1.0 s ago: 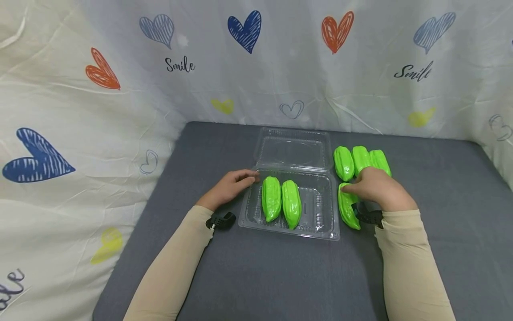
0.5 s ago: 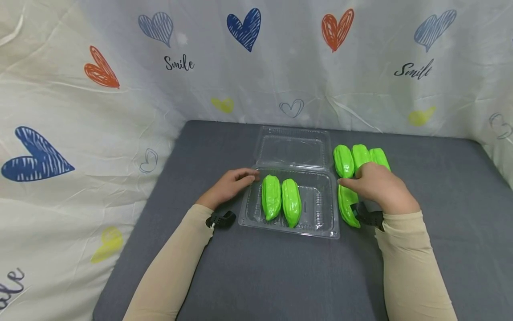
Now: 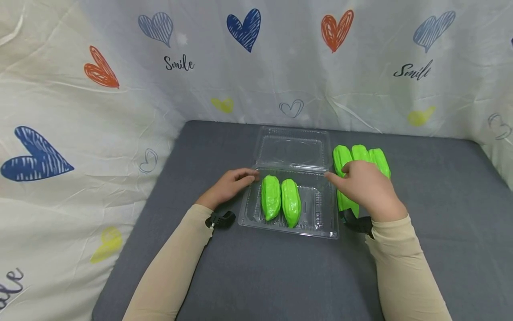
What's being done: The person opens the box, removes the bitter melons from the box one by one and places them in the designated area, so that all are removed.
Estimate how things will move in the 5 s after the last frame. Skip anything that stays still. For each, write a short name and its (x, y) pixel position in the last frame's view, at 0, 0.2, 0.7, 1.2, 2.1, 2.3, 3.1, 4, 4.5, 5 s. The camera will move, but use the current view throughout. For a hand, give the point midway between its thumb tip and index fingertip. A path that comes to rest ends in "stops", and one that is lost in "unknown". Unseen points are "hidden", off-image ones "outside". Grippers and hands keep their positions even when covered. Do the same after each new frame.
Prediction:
green bitter melon: (291, 202) (291, 202) (291, 202) (291, 202) (290, 203) (290, 203) (296, 200) (319, 195) (332, 195) (351, 196)
right hand: (336, 182) (328, 182) (305, 187) (297, 191) (291, 202) (290, 203) (296, 199) (315, 188) (330, 190) (352, 184)

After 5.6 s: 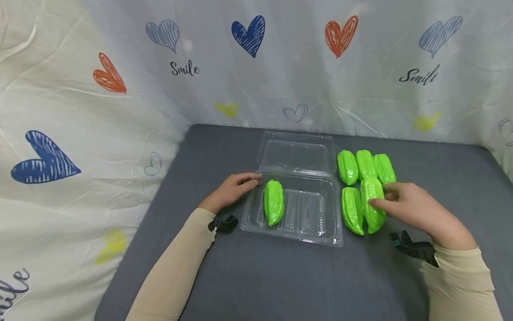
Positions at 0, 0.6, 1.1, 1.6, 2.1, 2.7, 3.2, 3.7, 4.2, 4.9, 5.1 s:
green bitter melon: (373, 204) (379, 213) (377, 213) (373, 212) (371, 211) (369, 211) stops
right hand: (375, 194) (379, 203) (379, 204) (377, 204) (374, 203) (376, 201) (377, 200) (378, 197) (369, 189) (340, 181) (332, 179)

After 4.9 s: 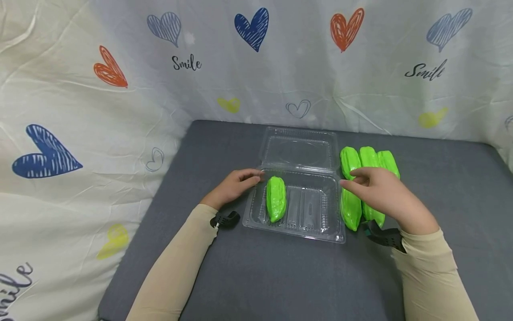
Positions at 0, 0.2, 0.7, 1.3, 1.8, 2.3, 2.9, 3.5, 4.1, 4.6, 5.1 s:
green bitter melon: (277, 199) (277, 199) (277, 199) (277, 199) (277, 199) (276, 198) (276, 199) (280, 198) (287, 196) (297, 194) (311, 193)
right hand: (343, 178) (336, 176) (317, 173) (297, 176) (284, 183) (278, 195) (274, 198) (279, 196) (287, 193) (299, 192) (313, 191)

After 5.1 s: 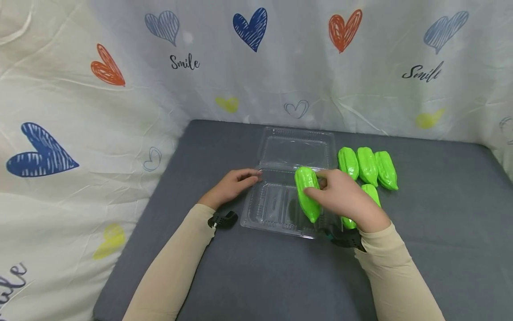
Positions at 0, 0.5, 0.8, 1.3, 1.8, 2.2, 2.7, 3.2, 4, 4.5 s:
green bitter melon: (309, 193) (330, 192) (342, 192) (363, 193) (382, 195) (390, 199) (396, 206) (395, 209) stops
right hand: (310, 192) (330, 181) (344, 180) (367, 180) (388, 183) (395, 187) (402, 195) (402, 200) (398, 204) (393, 203)

